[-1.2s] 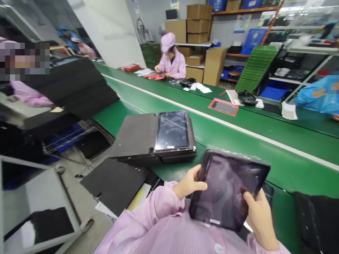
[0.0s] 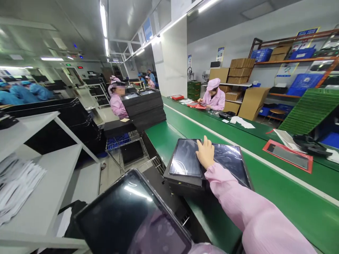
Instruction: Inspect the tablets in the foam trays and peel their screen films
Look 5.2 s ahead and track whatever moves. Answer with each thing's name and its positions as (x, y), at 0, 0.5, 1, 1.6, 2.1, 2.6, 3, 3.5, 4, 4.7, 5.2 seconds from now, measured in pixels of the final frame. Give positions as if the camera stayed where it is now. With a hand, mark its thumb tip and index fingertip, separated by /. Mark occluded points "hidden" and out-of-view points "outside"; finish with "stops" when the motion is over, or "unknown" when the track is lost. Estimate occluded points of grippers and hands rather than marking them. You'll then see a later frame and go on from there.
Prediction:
stack of film-covered tablets: hidden (271, 226) outside outside outside outside outside outside outside outside outside
film-covered black tablet: (187, 158) (182, 152) (182, 152) (182, 152) hidden hidden hidden hidden hidden hidden hidden
right hand: (197, 150)/(195, 141) outside/(300, 253) outside outside unknown

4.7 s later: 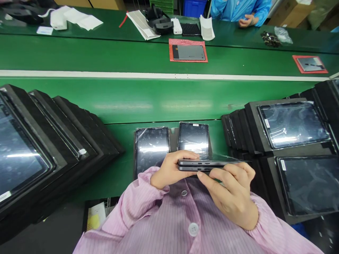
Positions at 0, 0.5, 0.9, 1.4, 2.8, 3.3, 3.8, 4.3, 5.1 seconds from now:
stack of film-covered tablets: (208, 166) (208, 167) (208, 167) (207, 168) (208, 167) (208, 167) (203, 167) (196, 163) (194, 163)
right hand: (209, 176)/(201, 177) (210, 178)/(202, 178) (209, 176)/(201, 178) (209, 177)/(200, 179) (208, 176)/(201, 176) (207, 176)/(199, 177) (209, 168)/(209, 172) (209, 161)/(214, 171) (208, 167)/(208, 173)

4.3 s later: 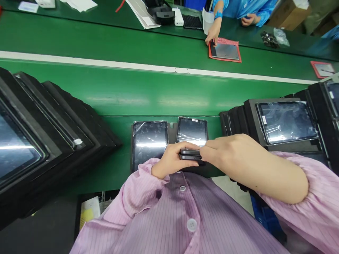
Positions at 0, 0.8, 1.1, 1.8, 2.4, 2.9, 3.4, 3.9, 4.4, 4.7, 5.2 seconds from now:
stack of film-covered tablets: (197, 155) (195, 156) (196, 154) (196, 155) (207, 161) (205, 159) (200, 158) (192, 159) (194, 160) (208, 159) (210, 158)
left hand: (202, 165)/(199, 153) (200, 162)/(198, 152) (201, 161)/(198, 151) (200, 164)/(197, 151) (198, 171)/(198, 155) (190, 160)/(197, 153) (192, 153)/(198, 153) (193, 148)/(196, 152) (193, 150)/(196, 152) (193, 151)/(196, 151) (193, 162)/(193, 150)
right hand: (210, 153)/(215, 163) (208, 159)/(209, 165) (209, 159)/(209, 163) (215, 159)/(213, 163) (220, 153)/(223, 160) (215, 152)/(215, 158) (212, 150)/(212, 157) (210, 156)/(208, 162) (211, 155)/(210, 161) (227, 148)/(230, 155) (219, 162)/(221, 143)

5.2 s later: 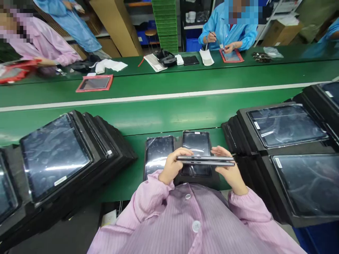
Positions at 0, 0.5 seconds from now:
stack of film-covered tablets: (206, 162) (217, 180)
left hand: (187, 163)/(191, 156) (203, 195)/(199, 173)
right hand: (215, 167)/(217, 150) (235, 176)/(228, 170)

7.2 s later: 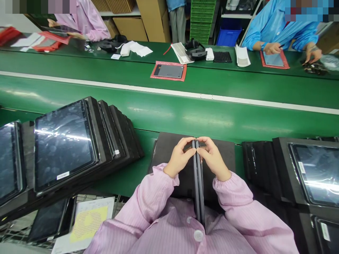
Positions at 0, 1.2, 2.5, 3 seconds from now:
stack of film-covered tablets: (198, 182) (198, 185) (216, 186) outside
left hand: (195, 150)/(196, 141) (192, 187)/(193, 164) (205, 172)/(204, 143) (234, 231)/(225, 157)
right hand: (197, 150)/(197, 142) (204, 185)/(201, 167) (226, 173)/(233, 149) (276, 225)/(276, 185)

